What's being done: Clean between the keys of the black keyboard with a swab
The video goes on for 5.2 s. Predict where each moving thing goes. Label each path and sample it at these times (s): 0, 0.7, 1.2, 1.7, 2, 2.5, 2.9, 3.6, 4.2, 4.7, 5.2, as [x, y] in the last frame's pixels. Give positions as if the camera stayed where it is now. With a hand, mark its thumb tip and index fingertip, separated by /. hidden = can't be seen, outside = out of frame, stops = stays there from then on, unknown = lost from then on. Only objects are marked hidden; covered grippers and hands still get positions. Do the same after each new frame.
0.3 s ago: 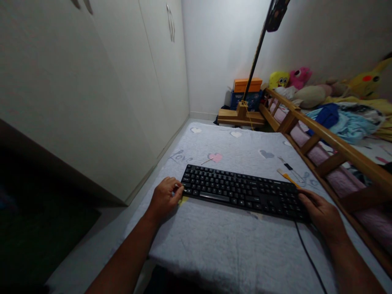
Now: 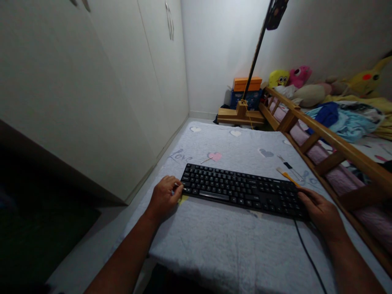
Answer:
small cotton swab: [178, 187] [178, 187] [185, 189] [177, 187] [179, 185] [182, 185] [186, 182] stops
left hand: [182, 186]/[180, 192] [181, 187]/[179, 193] [187, 189]/[186, 195] [181, 185]/[180, 192] [183, 184]/[182, 189] [185, 185]/[185, 190] [189, 183]/[188, 187] [189, 186]/[189, 191] [189, 184]/[187, 190] [190, 183]/[189, 188] [190, 186]/[187, 192]

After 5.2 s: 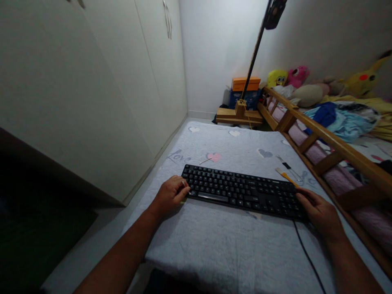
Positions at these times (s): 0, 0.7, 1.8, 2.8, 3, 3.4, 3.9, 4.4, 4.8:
small cotton swab: [186, 186] [184, 187] [186, 187] [189, 185] [190, 186] [192, 188] stops
left hand: [188, 187]/[185, 194] [187, 187]/[186, 192] [189, 186]/[188, 192] [192, 186]/[191, 193] [193, 187]/[192, 193] [195, 189]/[196, 194] [194, 192]/[193, 199] [195, 189]/[194, 195] [194, 191]/[193, 198]

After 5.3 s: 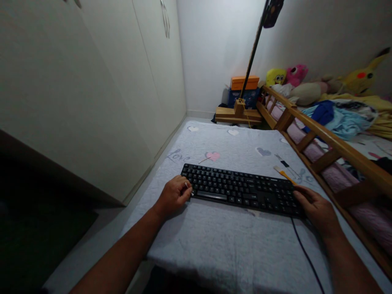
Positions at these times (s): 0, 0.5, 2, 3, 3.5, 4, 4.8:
small cotton swab: [188, 188] [185, 187] [190, 185] [192, 189] [194, 185] [198, 185] [202, 186]
left hand: [190, 188]/[188, 195] [187, 185]/[185, 191] [193, 186]/[192, 191] [194, 189]/[193, 196] [197, 186]/[196, 192] [200, 185]/[199, 189] [206, 186]/[204, 189]
right hand: [295, 192]/[292, 188] [295, 192]/[293, 188] [294, 192]/[293, 188] [294, 192]/[293, 188] [295, 192]/[293, 188] [301, 190]/[301, 185] [221, 185]/[217, 177]

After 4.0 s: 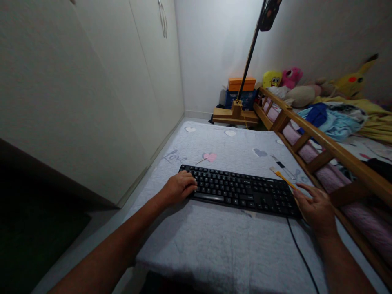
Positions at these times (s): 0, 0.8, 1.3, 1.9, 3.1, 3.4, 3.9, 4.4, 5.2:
small cotton swab: [194, 186] [199, 188] [202, 188] [205, 192] [221, 195] [220, 194] [221, 192] [228, 193] [228, 198]
left hand: [196, 186]/[195, 190] [202, 188]/[200, 190] [201, 187]/[201, 189] [178, 169]/[181, 165] stops
right hand: [296, 191]/[295, 186] [218, 187]/[213, 179] [205, 188]/[203, 189] [211, 189]/[209, 194] [227, 194]/[227, 201] [226, 192]/[225, 198] [220, 192]/[219, 196] [229, 191]/[229, 197] [227, 196]/[227, 203]

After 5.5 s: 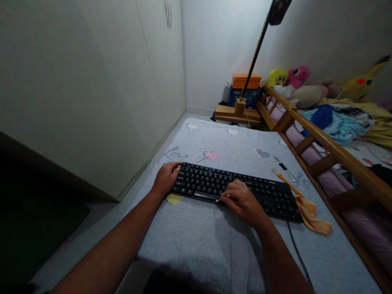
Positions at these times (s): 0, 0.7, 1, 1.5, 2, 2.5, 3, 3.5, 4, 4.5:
small cotton swab: [220, 199] [198, 196] [200, 195] [198, 196] [204, 197] [218, 201] [225, 202] [231, 196] [228, 201] [228, 201]
right hand: [221, 197]/[220, 203] [198, 199]/[196, 200] [203, 197]/[201, 200] [197, 197]/[198, 201] [207, 197]/[205, 201] [221, 200]/[217, 203] [229, 201]/[224, 205] [233, 196]/[230, 199] [230, 200]/[228, 204] [230, 199]/[228, 204]

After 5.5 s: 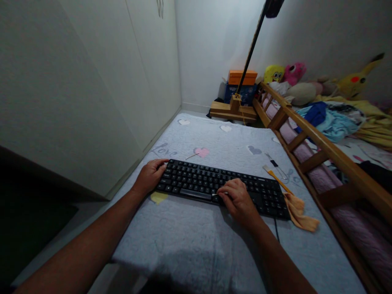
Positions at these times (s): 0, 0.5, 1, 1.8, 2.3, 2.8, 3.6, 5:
small cotton swab: [219, 194] [223, 195] [223, 200] [218, 201] [223, 201] [220, 201] [226, 197] [231, 195]
right hand: [221, 193]/[217, 197] [225, 193]/[222, 198] [224, 199]/[222, 204] [220, 200]/[217, 203] [224, 199]/[222, 205] [220, 201]/[218, 206] [226, 195]/[224, 200] [232, 194]/[231, 200]

